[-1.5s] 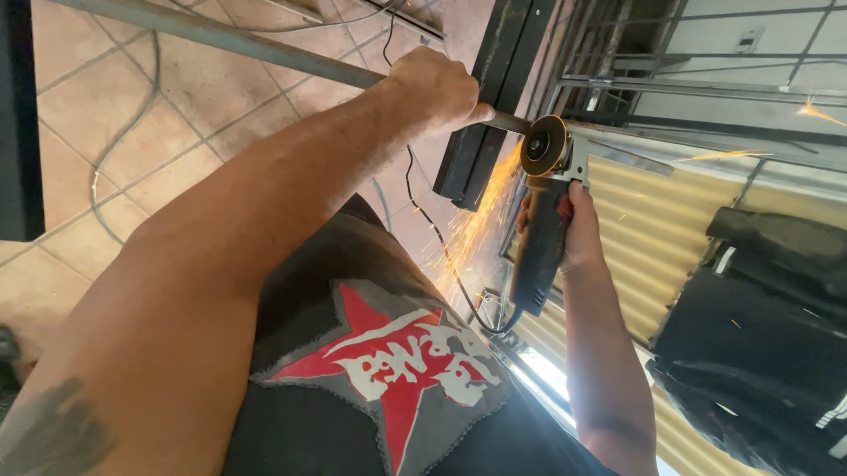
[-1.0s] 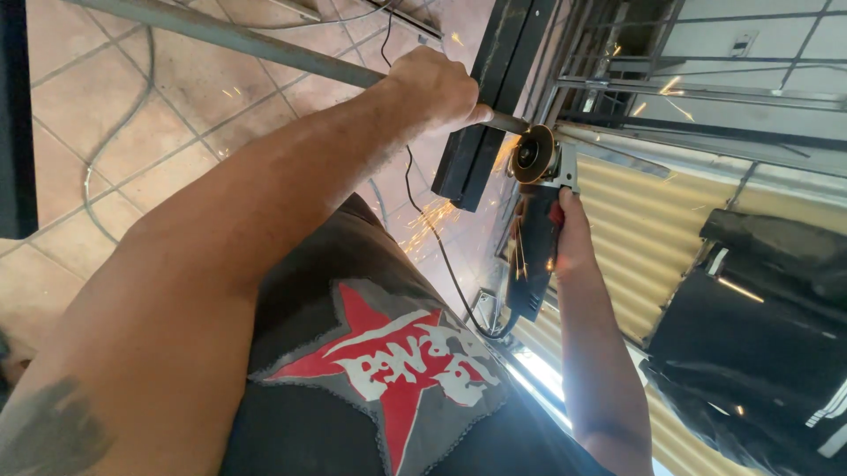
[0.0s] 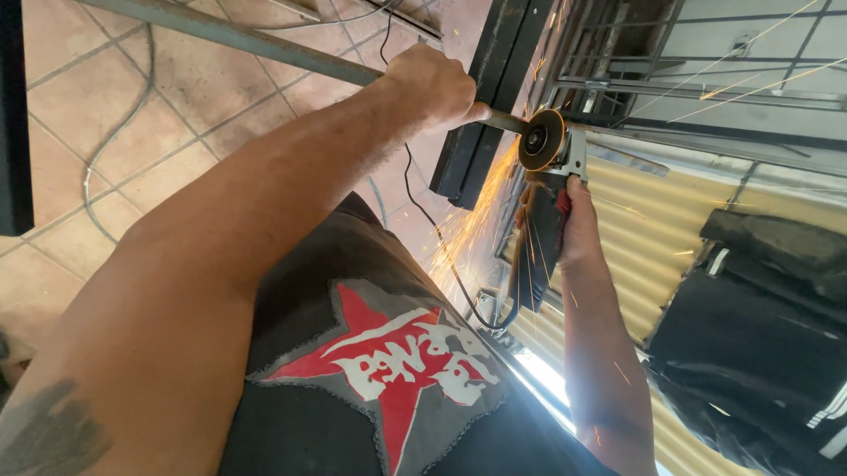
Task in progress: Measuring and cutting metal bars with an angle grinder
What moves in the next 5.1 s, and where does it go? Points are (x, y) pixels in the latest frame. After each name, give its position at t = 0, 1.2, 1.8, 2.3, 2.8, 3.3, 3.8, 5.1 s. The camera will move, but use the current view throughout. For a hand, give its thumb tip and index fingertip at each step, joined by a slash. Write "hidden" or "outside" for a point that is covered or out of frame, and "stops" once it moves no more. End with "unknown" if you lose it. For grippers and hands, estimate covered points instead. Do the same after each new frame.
left hand: (483, 121)/(434, 110) (472, 122)/(453, 92) (470, 125)/(452, 93) (470, 126)/(459, 96) stops
right hand: (572, 178)/(529, 183) (564, 195)/(524, 201) (566, 186)/(529, 193) (584, 196)/(540, 206) (568, 196)/(527, 206) (572, 188)/(529, 195) (571, 182)/(531, 191) (565, 197)/(527, 209)

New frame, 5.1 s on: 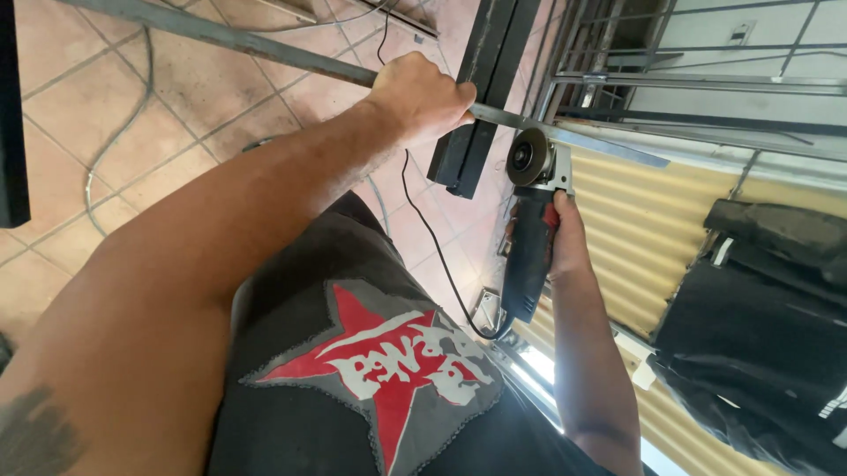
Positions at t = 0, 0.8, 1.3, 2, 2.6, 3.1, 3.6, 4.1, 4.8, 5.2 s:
angle grinder: (533, 225) (544, 206) (545, 200) (530, 230) (537, 214) (545, 201) (526, 230) (534, 221) (544, 204) (538, 213)
right hand: (559, 193)/(522, 206) (573, 167)/(529, 173) (575, 168)/(531, 171) (554, 197)/(517, 212) (566, 179)/(525, 186) (574, 167)/(531, 172) (548, 196)/(523, 204) (559, 188)/(524, 194) (573, 168)/(530, 177) (567, 179)/(523, 183)

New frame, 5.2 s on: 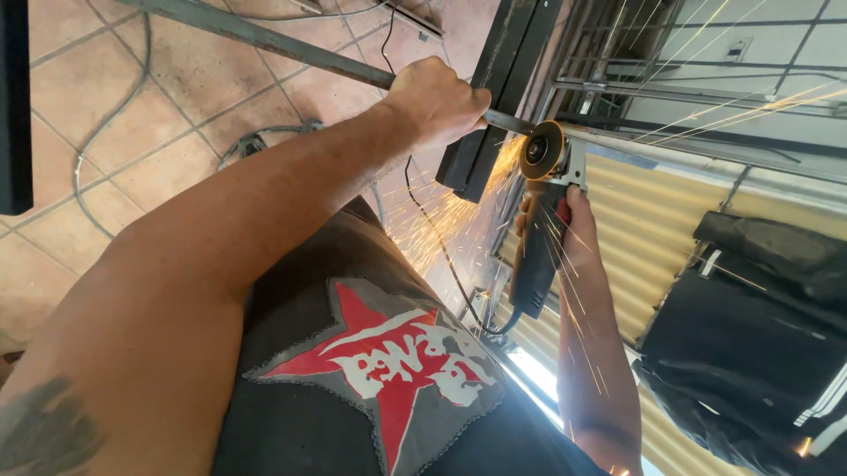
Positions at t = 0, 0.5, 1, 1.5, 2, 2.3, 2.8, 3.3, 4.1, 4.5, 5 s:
angle grinder: (544, 219) (556, 204) (518, 248) (543, 319) (611, 299) (689, 317) (740, 256) (823, 114) outside (549, 132) (544, 120)
long steel bar: (288, 48) (288, 48) (252, 24) (228, 16) (349, 55) (349, 55) (349, 55) (349, 55) (349, 55) (349, 55) outside
short steel bar offcut: (609, 151) (619, 155) (533, 49) (498, 5) outside stops
left hand: (477, 131)/(457, 105) (477, 130)/(453, 111) (486, 119)/(458, 95) (498, 92)/(482, 78) (533, 320)/(538, 285) (533, 248)/(527, 236) (781, 252)/(793, 242) (760, 28)/(771, 29) (755, 47)/(696, 23) (616, 164)/(546, 164) (594, 172)/(531, 161)
right hand: (575, 188)/(530, 189) (588, 169)/(552, 176) (532, 241)/(516, 218) (564, 327)/(550, 294) (636, 303)/(609, 275) (715, 324)/(688, 294) (766, 267)/(739, 237) outside/(829, 90) outside (519, 43)/(483, 10) outside

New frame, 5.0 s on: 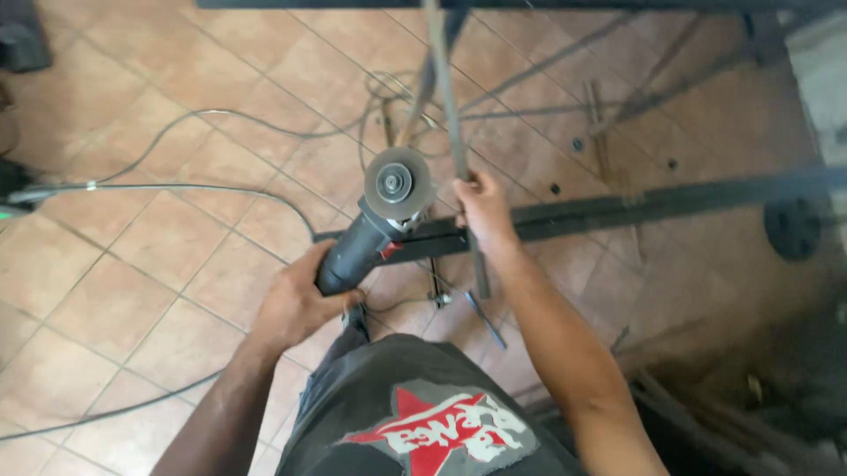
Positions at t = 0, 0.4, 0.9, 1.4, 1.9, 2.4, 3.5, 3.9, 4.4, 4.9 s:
angle grinder: (372, 227) (454, 230) (453, 221) (439, 219) (439, 219) hidden hidden hidden hidden hidden
long steel bar: (454, 132) (661, 253) (607, 293) (622, 313) (707, 332) (840, 255) outside outside outside outside
left hand: (361, 299)/(341, 241) (410, 271)/(413, 225) (424, 265)/(422, 206) (585, 360)/(595, 336) (706, 388)/(693, 383) (830, 299)/(824, 294) outside outside outside outside
right hand: (454, 183)/(459, 176) (586, 311)/(583, 318) (556, 354)/(553, 356) (581, 385)/(579, 385) (669, 425)/(665, 422) (797, 347)/(790, 348) outside outside outside outside

